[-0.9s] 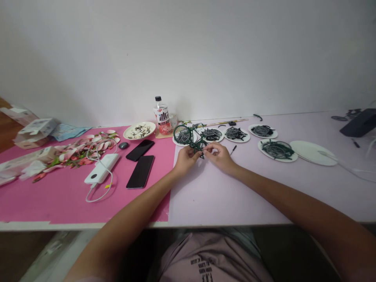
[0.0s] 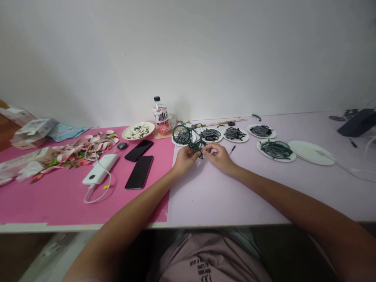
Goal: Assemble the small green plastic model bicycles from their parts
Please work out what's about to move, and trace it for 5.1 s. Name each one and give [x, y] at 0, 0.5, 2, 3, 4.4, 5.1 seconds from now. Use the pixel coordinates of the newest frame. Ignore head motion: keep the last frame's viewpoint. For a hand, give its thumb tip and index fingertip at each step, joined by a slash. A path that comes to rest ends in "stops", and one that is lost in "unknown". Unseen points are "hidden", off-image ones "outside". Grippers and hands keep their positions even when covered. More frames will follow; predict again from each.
small black screwdriver: [232, 150] [232, 150] [232, 150] [231, 151] [217, 151] [216, 153]
right hand: [203, 152]/[203, 152] [203, 152]/[203, 152] [202, 152]/[202, 152] [232, 151]/[232, 151] [210, 150]/[207, 150] [209, 152]/[207, 152]

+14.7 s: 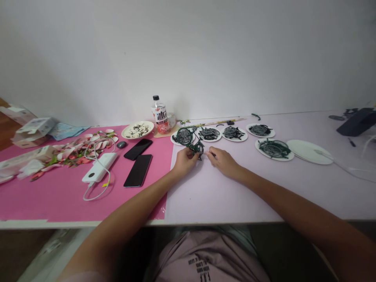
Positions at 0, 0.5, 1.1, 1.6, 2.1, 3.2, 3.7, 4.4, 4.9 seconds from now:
small black screwdriver: [210, 154] [211, 154] [212, 153] [211, 154] [211, 153] [211, 154] [213, 153] [221, 147] [219, 144]
right hand: [207, 153]/[213, 159] [206, 155]/[209, 156] [206, 151]/[214, 160] [207, 155]/[210, 155] [207, 152]/[213, 157] [207, 154]/[212, 158] [207, 152]/[215, 160] [215, 143]/[216, 152] [211, 149]/[219, 150]

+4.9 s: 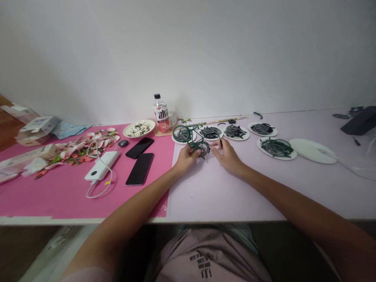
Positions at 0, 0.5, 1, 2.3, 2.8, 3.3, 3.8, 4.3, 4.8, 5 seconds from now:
green model bicycle: [194, 139] [196, 142] [197, 144] [198, 144] [199, 141] [206, 133] [205, 135] [199, 134] [195, 136] [194, 135]
small black screwdriver: [221, 143] [223, 143] [222, 143] [222, 143] [225, 142] [231, 138] [227, 142] [222, 144] stops
left hand: [204, 149]/[200, 148] [204, 150]/[203, 150] [202, 154]/[203, 151] [199, 153]/[199, 153] [200, 152]/[200, 150] [203, 157]/[205, 145] [208, 161]/[210, 145] [211, 154]/[206, 145] [206, 147]/[201, 144] [204, 147]/[199, 143]
right hand: [212, 147]/[221, 149] [211, 146]/[220, 147] [209, 149]/[220, 148] [209, 150]/[221, 148] [211, 147]/[224, 146] [215, 143]/[228, 143] [209, 147]/[222, 147] [206, 152]/[219, 150] [205, 152]/[216, 152] [209, 150]/[219, 151]

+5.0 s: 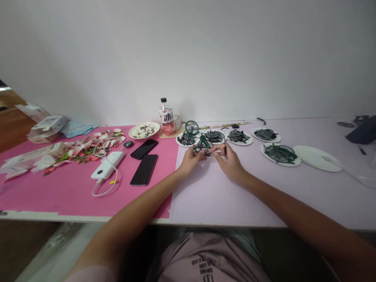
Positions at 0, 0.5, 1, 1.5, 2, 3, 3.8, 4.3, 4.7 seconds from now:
green model bicycle: [199, 139] [205, 141] [206, 143] [190, 135] [184, 135] [187, 135] [191, 135] [197, 139] [198, 139]
small black screwdriver: [225, 148] [229, 146] [227, 147] [229, 141] [230, 151] [230, 152] [225, 156] [233, 154] [233, 154]
left hand: [208, 150]/[203, 147] [209, 154]/[207, 149] [212, 157]/[208, 152] [199, 145]/[193, 142] [194, 143]/[189, 141] [197, 144]/[191, 142] [201, 145]/[195, 142] [208, 151]/[199, 147] [208, 151]/[199, 146]
right hand: [213, 154]/[223, 155] [215, 150]/[224, 151] [214, 149]/[225, 152] [228, 142]/[224, 149] [225, 152]/[223, 150] [222, 155]/[220, 154] [214, 161]/[217, 155] [210, 161]/[218, 153] [210, 160]/[218, 150]

